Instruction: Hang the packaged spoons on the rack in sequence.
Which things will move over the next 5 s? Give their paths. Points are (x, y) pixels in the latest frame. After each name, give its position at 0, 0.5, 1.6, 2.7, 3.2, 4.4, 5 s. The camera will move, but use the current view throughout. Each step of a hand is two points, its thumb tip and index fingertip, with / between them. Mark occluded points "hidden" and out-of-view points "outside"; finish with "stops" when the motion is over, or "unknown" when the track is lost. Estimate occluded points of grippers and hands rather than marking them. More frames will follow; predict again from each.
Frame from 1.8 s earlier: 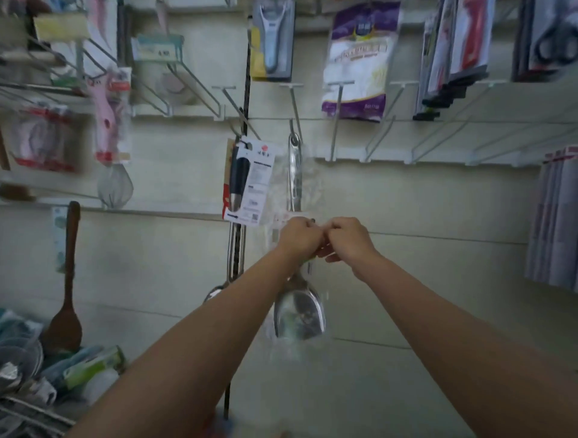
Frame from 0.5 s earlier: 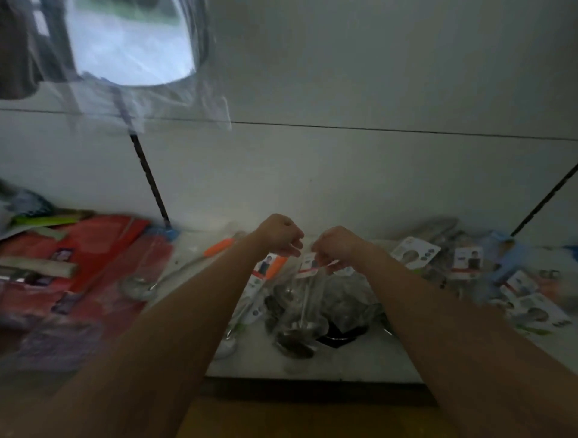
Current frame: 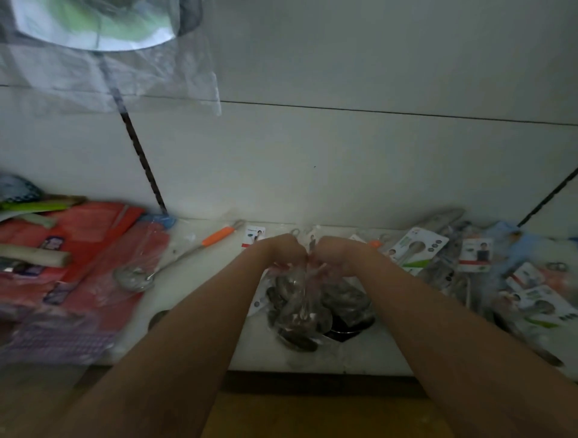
plastic-wrapped steel spatula with white and green label: (412, 254) (412, 254) (417, 252) (399, 229) (331, 216) (287, 252) (326, 207)
plastic-wrapped steel ladle with red and white label: (304, 289) (257, 261) (254, 270) (254, 270) hidden hidden hidden
left hand: (302, 260)/(303, 260) (264, 258)/(273, 230) (395, 290)/(370, 251) (346, 291)/(343, 239) (331, 174)/(301, 153) (296, 157)/(296, 167) (367, 47)/(365, 69)
right hand: (312, 265)/(305, 265) (295, 245)/(288, 246) (386, 256)/(388, 262) (402, 208)/(407, 219) (346, 192)/(351, 195) (279, 199)/(287, 172) (332, 126)/(344, 90)

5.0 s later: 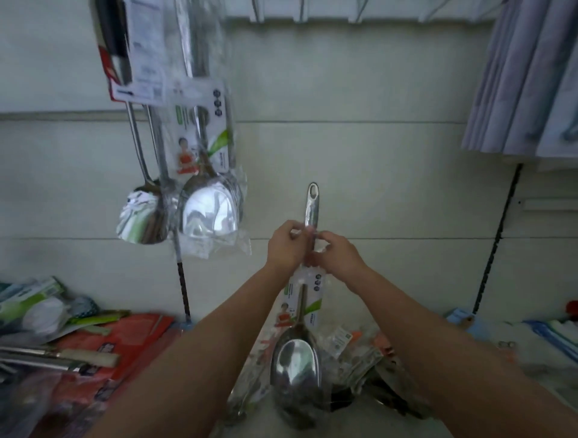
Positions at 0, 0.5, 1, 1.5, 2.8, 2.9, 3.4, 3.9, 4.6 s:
plastic-wrapped steel spatula with white and green label: (303, 296) (303, 265) (241, 214) (193, 129) (208, 135) (206, 138) (195, 126) stops
left hand: (311, 223)/(311, 231) (301, 158)/(297, 172) (202, 85)/(186, 62) outside outside outside (286, 109)/(289, 109) (309, 246)/(310, 248) (322, 324)/(318, 326)
right hand: (301, 254)/(307, 236) (291, 202)/(297, 200) (196, 113)/(214, 124) outside (186, 27)/(192, 10) (192, 33)/(197, 11) (290, 132)/(292, 119) (317, 241)/(320, 233) (335, 328)/(338, 330)

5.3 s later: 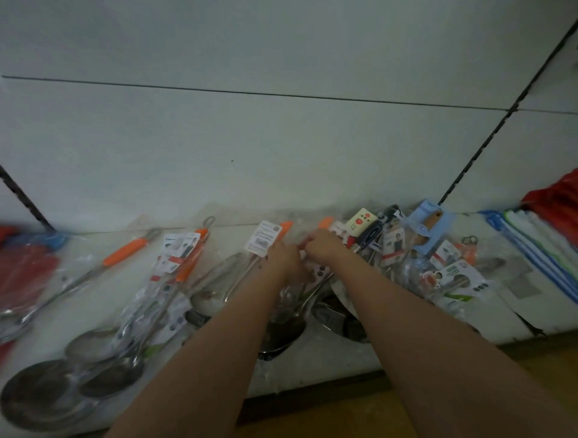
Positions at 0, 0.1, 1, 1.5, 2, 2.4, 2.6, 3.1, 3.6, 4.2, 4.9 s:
dark-handled steel spatula with red and cream tag: (339, 265) (339, 265) (320, 252) (291, 237) (254, 205) hidden hidden hidden hidden hidden hidden
left hand: (309, 270)/(296, 251) (305, 274)/(293, 244) (313, 258)/(314, 252) (285, 237)/(294, 234) (225, 177)/(224, 195) (226, 84)/(171, 38) outside unknown
right hand: (308, 247)/(303, 249) (311, 242)/(303, 243) (327, 225)/(327, 224) (270, 203)/(287, 212) (233, 159)/(239, 177) (211, 134)/(202, 186) (221, 104)/(206, 133) unknown

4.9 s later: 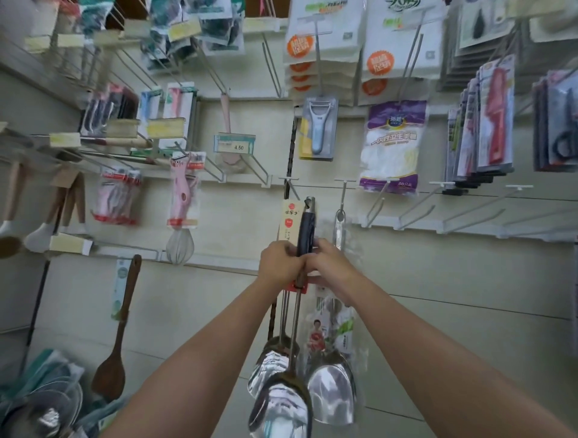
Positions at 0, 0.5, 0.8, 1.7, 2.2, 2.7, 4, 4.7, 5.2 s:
dark-handled steel spatula with red and cream tag: (296, 314) (284, 311) (269, 300) (284, 309) (273, 305) (290, 300) stops
left hand: (307, 254)/(300, 257) (300, 237)/(268, 225) (284, 218)/(267, 218) (273, 228)/(281, 222) (282, 251)/(280, 240) (381, 294)/(378, 291) outside outside outside
right hand: (305, 274)/(298, 247) (284, 249)/(283, 245) (275, 236)/(271, 233) (286, 237)/(285, 233) (300, 251)/(288, 242) (387, 278)/(384, 280) outside outside outside

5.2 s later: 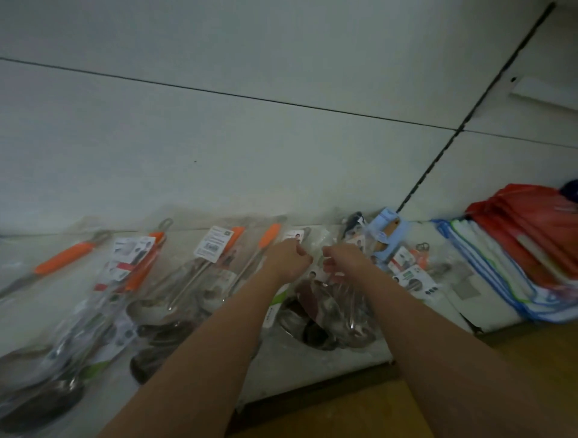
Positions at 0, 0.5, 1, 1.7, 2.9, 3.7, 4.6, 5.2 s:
dark-handled steel spatula with white-backed tag: (327, 275) (332, 270) (330, 273) (327, 265) (207, 236) (161, 232) (135, 240) (139, 239)
left hand: (309, 255)/(307, 262) (317, 275)/(318, 267) (322, 280)/(322, 279) (316, 275)/(320, 286) (233, 195)/(236, 192) (162, 114)/(194, 145) outside outside/(82, 34)
right hand: (321, 250)/(322, 257) (348, 257)/(344, 251) (344, 268)/(340, 264) (323, 254)/(319, 255) (228, 210)/(212, 213) (189, 145)/(186, 152) (132, 142)/(134, 136) (118, 143)/(145, 135)

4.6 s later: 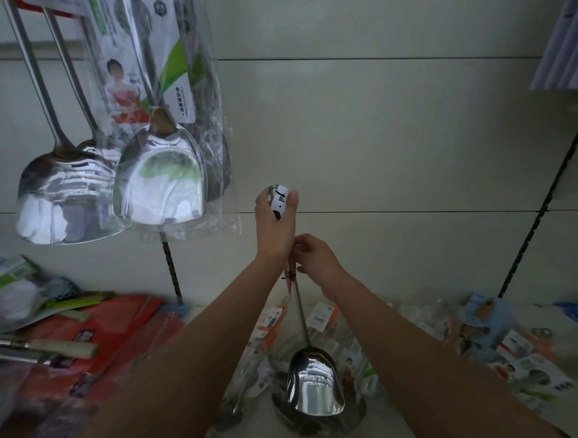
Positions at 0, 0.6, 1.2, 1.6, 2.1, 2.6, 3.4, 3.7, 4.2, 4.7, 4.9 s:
dark-handled steel spatula with white-backed tag: (297, 298) (302, 297) (307, 295) (296, 299) (310, 301) (325, 251) (16, 60) outside outside outside outside
left hand: (293, 190)/(277, 185) (268, 190)/(279, 211) (280, 178)/(293, 181) (290, 211)/(285, 213) (307, 218)/(302, 212) (343, 132)/(334, 129) outside outside outside outside (304, 62)/(315, 83)
right hand: (286, 249)/(286, 246) (281, 251)/(291, 245) (298, 250)/(291, 244) (321, 230)/(318, 228) (303, 250)/(311, 245) (331, 164)/(343, 149) outside outside outside outside (320, 57)/(317, 39)

